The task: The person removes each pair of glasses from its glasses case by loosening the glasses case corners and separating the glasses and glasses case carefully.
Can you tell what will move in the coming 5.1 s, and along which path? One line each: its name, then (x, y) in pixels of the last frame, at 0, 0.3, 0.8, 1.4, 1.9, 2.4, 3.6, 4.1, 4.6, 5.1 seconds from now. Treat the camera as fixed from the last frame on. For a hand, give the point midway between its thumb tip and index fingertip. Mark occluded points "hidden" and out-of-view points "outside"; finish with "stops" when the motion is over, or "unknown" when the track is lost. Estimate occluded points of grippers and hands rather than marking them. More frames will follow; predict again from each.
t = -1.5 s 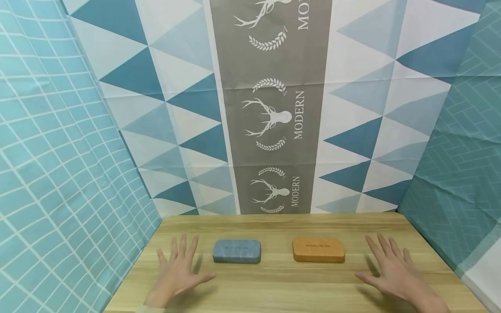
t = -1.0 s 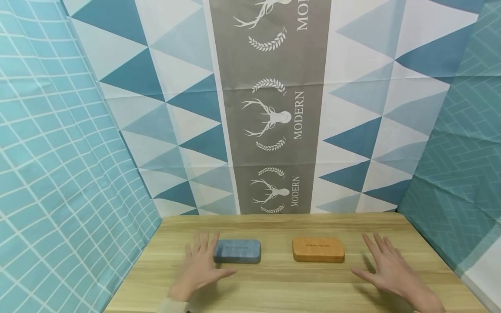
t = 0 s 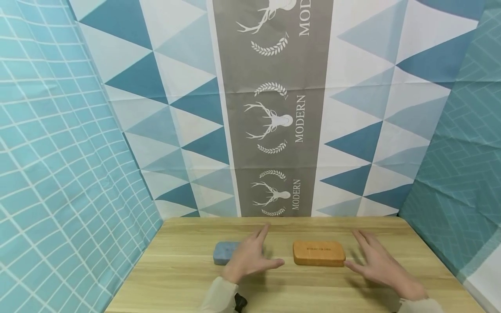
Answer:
orange glasses case: (319, 253) (319, 253) (319, 253) (319, 253) (318, 253) (317, 259) (315, 266) (314, 271) (313, 277) (309, 280)
left hand: (272, 244) (279, 251) (288, 255) (290, 255) (294, 257) (293, 265) (290, 275) (293, 274) (291, 282) (287, 285)
right hand: (346, 246) (342, 244) (336, 247) (334, 251) (333, 256) (332, 263) (330, 272) (330, 278) (328, 283) (324, 285)

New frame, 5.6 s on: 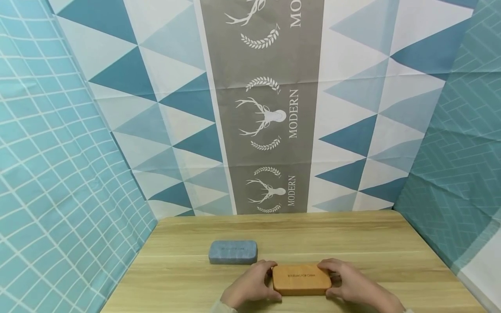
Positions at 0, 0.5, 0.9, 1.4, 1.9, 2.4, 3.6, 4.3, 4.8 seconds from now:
left hand: (277, 285) (274, 286) (274, 288) (274, 289) (276, 292) stops
right hand: (317, 284) (317, 285) (319, 287) (318, 289) (318, 291) (315, 286) (319, 284) (320, 279) (319, 269)

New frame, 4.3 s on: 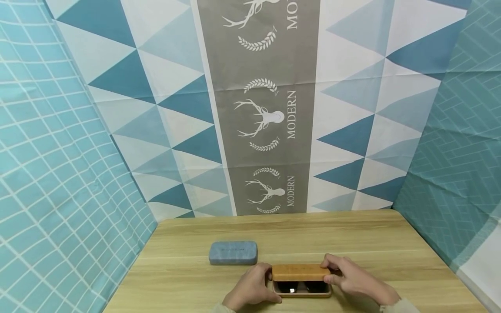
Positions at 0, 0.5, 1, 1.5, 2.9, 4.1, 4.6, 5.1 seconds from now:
right hand: (320, 278) (318, 269) (317, 268) (321, 268) (302, 284) (297, 288) stops

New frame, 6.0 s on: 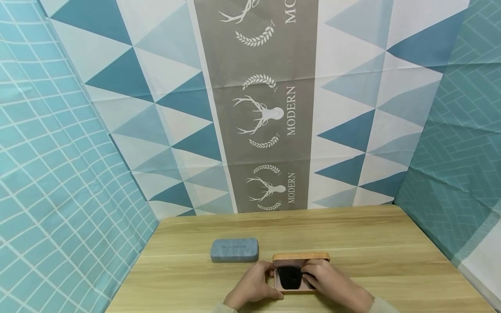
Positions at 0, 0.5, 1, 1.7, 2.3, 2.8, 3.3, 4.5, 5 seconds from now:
black sunglasses: (302, 276) (302, 277) (302, 277) (302, 279) (302, 284) (304, 297) (305, 303) stops
right hand: (297, 278) (297, 278) (298, 278) (299, 279) (300, 286) (300, 300) (302, 308) outside (301, 303)

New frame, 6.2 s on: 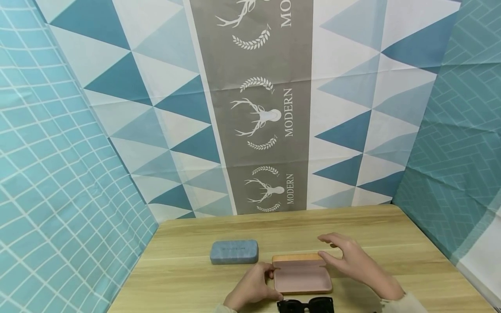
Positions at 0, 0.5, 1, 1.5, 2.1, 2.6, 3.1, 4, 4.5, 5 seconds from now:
orange glasses case: (301, 275) (302, 275) (302, 275) (302, 278) (303, 277) (303, 277) (303, 277) (304, 271) (305, 265) (306, 260)
left hand: (275, 293) (275, 293) (276, 293) (273, 294) (275, 294) (276, 293) (273, 282) (278, 277) (279, 269) (280, 265)
right hand: (314, 249) (317, 251) (316, 260) (316, 266) (317, 272) (316, 279) (320, 268) (321, 274) (322, 265) (322, 262)

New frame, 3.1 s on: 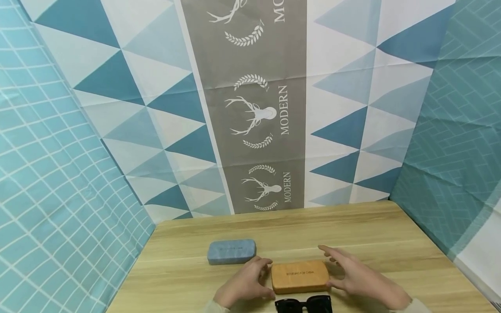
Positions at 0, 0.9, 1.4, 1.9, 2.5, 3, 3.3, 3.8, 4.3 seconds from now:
orange glasses case: (300, 276) (301, 271) (302, 264) (303, 259) (303, 260) (303, 257) (304, 256) (305, 254) (306, 252)
left hand: (271, 282) (275, 276) (276, 269) (277, 264) (278, 264) (279, 263) (279, 262) (281, 260) (283, 257)
right hand: (318, 267) (319, 273) (319, 264) (320, 260) (320, 260) (320, 258) (321, 257) (322, 255) (323, 252)

